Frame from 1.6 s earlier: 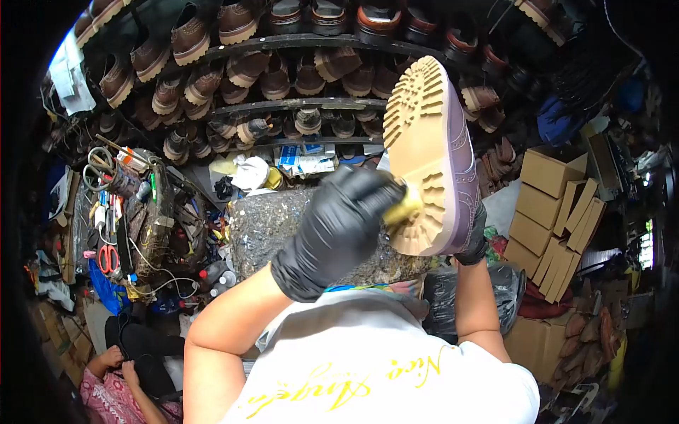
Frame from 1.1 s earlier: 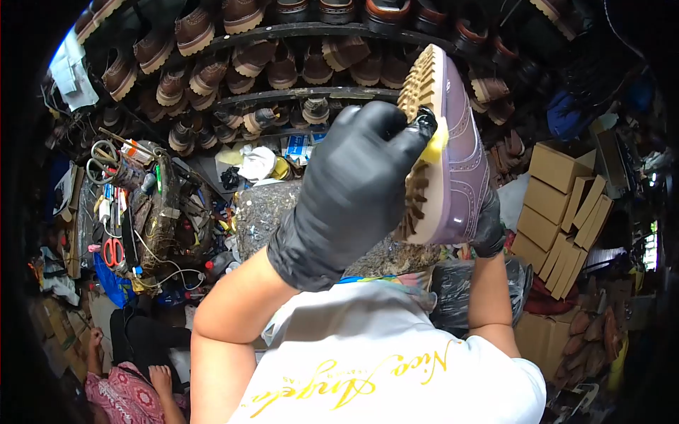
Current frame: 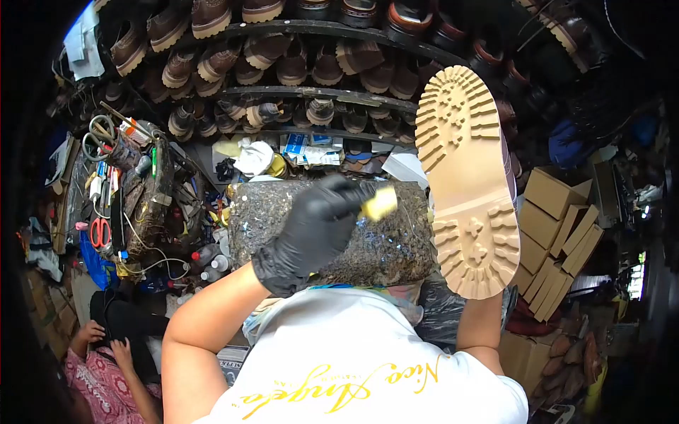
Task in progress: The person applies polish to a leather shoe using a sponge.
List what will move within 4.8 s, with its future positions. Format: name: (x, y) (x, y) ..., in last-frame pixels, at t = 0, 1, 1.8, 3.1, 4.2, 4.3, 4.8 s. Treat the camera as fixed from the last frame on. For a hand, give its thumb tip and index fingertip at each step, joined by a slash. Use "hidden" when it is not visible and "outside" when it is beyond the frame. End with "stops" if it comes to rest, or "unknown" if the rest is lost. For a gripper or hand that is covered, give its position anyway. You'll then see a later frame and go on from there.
brown leather brogue shoe: (468, 182) (448, 190) (465, 196) (429, 218) (442, 202) (443, 214) (443, 204)
yellow sponge: (380, 202) (430, 141) (390, 181) (337, 135) (421, 228) (447, 168) (439, 192)
left hand: (357, 209)/(380, 192) (383, 188)/(409, 146) (341, 176)/(363, 153) (349, 170)/(358, 149) (389, 231)/(420, 211) (410, 199)/(441, 176) (433, 220)/(453, 201)
right hand: (473, 224)/(452, 200) (449, 240)/(432, 213) (475, 236)/(458, 209) (463, 229)/(448, 206) (468, 212)/(459, 191) (461, 205)/(453, 185) (470, 204)/(465, 184)

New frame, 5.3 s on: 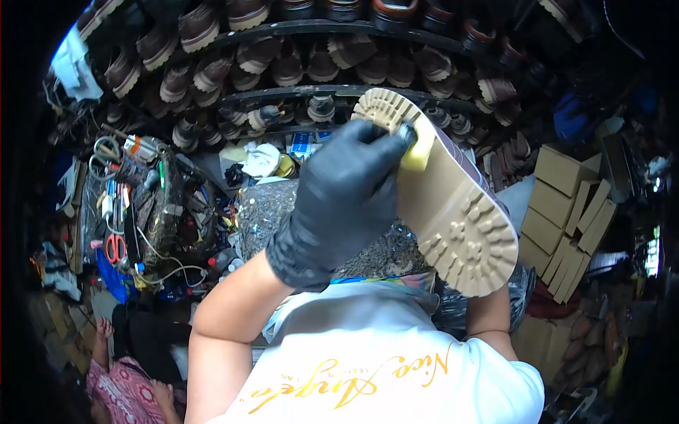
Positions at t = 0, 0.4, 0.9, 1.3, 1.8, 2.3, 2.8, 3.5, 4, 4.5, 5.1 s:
brown leather brogue shoe: (440, 191) (444, 177) (448, 188) (447, 197) (448, 191) (448, 168) (445, 172) (429, 159) (408, 194) (392, 207) (387, 200)
yellow sponge: (419, 145) (378, 151) (362, 163) (333, 132) (333, 152) (375, 208) (400, 175) (437, 187) (283, 245) (219, 227) (244, 216)
left hand: (400, 179)/(423, 147) (351, 181)/(373, 155) (318, 172)/(346, 148) (321, 163)/(333, 135) (319, 182)/(330, 150) (361, 224)/(376, 195) (362, 197)/(400, 167) (386, 209)/(416, 187) (285, 259)/(283, 247) (229, 238)/(220, 230) (243, 218)/(238, 214)
right hand: (475, 203)/(469, 183) (469, 223)/(461, 202) (476, 212)/(467, 192) (472, 204)/(463, 186) (469, 213)/(461, 196) (464, 216)/(458, 198) (458, 206)/(453, 190) (477, 196)/(467, 172) (431, 244)/(415, 212) (435, 247)/(423, 239) (439, 230)/(429, 222)

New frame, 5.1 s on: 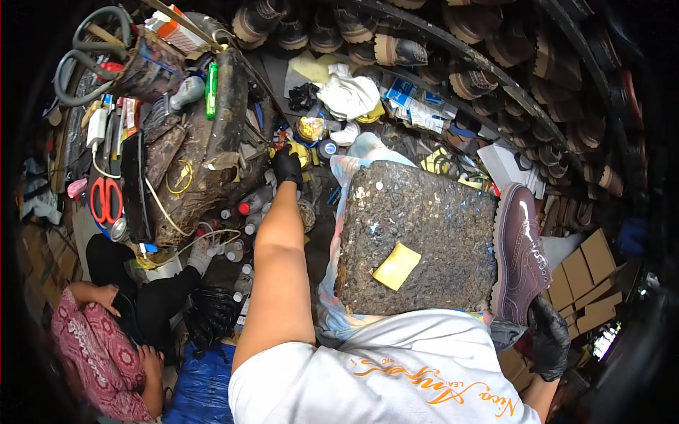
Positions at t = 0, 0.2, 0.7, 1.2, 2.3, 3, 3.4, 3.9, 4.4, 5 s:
brown leather brogue shoe: (520, 254) (520, 254) (523, 261) (540, 280) (534, 288) (535, 280) (534, 285) (531, 282) (528, 280) (538, 273)
yellow sponge: (397, 266) (397, 266) (397, 266) (402, 239) (466, 234) (466, 241) (466, 245) (456, 237) (464, 223) (466, 268)
left hand: (296, 154)/(289, 147) (289, 161)/(285, 152) (372, 256)/(360, 231) (449, 292)/(455, 271) (502, 282)/(526, 282) (515, 322)/(526, 312) (513, 294)/(524, 283) (500, 291)/(525, 281) (506, 279)/(525, 265) (501, 318)/(529, 309)
right hand: (556, 324)/(544, 299) (559, 314)/(547, 298) (554, 294)/(551, 289) (524, 320)/(526, 310) (535, 303)/(530, 292) (535, 296)/(532, 286) (532, 298)/(529, 285) (528, 301)/(523, 289) (524, 299)/(521, 291) (521, 317)/(522, 319)

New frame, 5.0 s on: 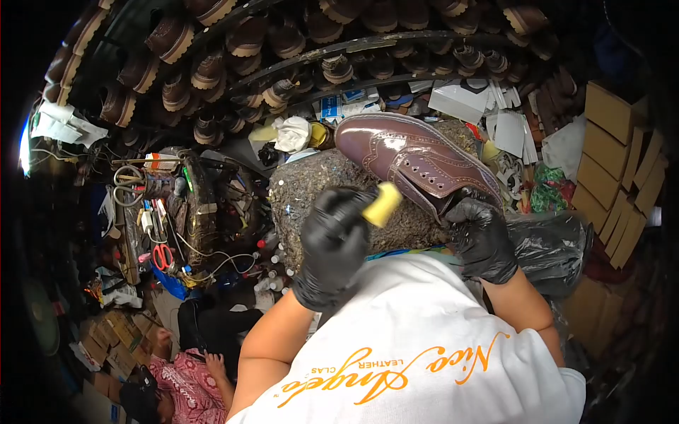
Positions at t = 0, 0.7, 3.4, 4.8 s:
brown leather brogue shoe: (416, 162) (420, 162) (449, 141) (476, 145)
yellow sponge: (382, 205) (359, 168) (491, 197) (471, 136)
left hand: (359, 223)/(377, 200) (361, 188)/(360, 166) (473, 239)/(491, 212) (461, 163)/(488, 133)
right hand: (444, 221)/(441, 222) (455, 202)/(451, 200) (438, 201)/(440, 178) (514, 202)/(472, 165)

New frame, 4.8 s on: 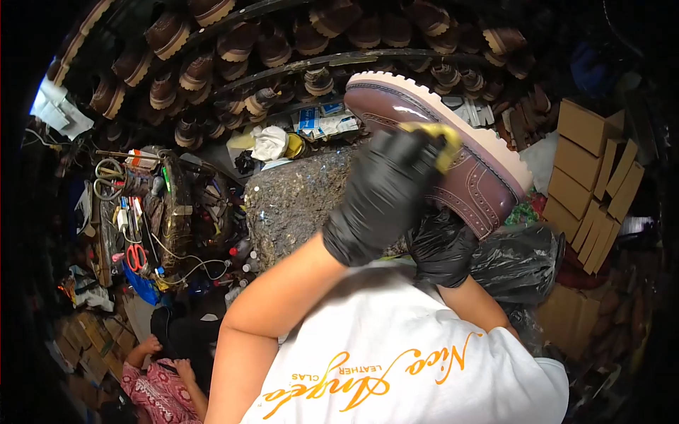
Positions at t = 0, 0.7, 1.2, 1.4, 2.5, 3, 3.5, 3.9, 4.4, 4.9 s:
brown leather brogue shoe: (446, 154) (422, 149) (391, 179) (391, 174) (394, 187) (400, 185) (404, 186) (405, 185) (391, 181) (396, 175)
yellow sponge: (440, 142) (360, 142) (296, 192) (299, 207) (357, 180) (372, 175) (399, 172) (393, 164) (349, 157) (282, 140)
left hand: (431, 167)/(456, 139) (345, 159)/(367, 133) (282, 210)/(287, 190) (290, 222)/(290, 206) (340, 195)/(361, 172) (362, 194)/(382, 170) (369, 191)/(393, 170) (368, 185)/(395, 162) (341, 177)/(362, 154) (271, 157)/(282, 133)
right hand: (483, 207)/(442, 171) (433, 228)/(417, 179) (419, 228)/(417, 206) (421, 215)/(413, 197) (404, 245)/(390, 231) (397, 251)/(380, 233) (392, 261)/(385, 238) (392, 262)/(386, 242) (404, 243)/(393, 233) (421, 234)/(413, 221)

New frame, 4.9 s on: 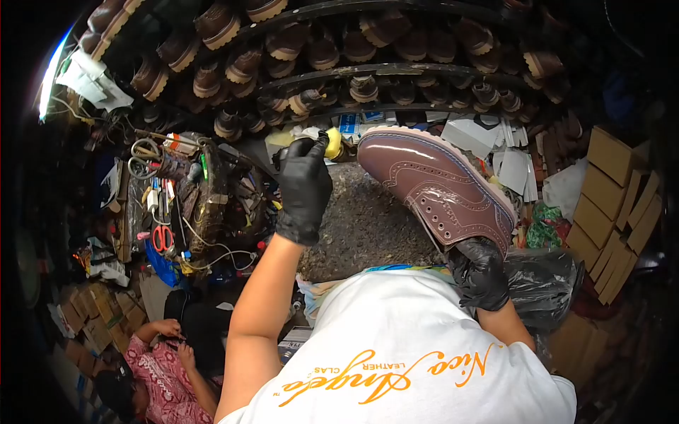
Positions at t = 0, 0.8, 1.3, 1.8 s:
brown leather brogue shoe: (438, 189) (437, 188) (427, 173) (419, 169)
yellow sponge: (332, 143) (372, 152) (356, 169) (350, 121)
left hand: (320, 158)/(333, 136) (350, 170)/(372, 146) (338, 174)/(341, 153) (344, 154)/(349, 116)
right hand: (455, 248)/(449, 235) (453, 251)/(449, 235) (478, 231)/(468, 194) (479, 223)/(459, 192)

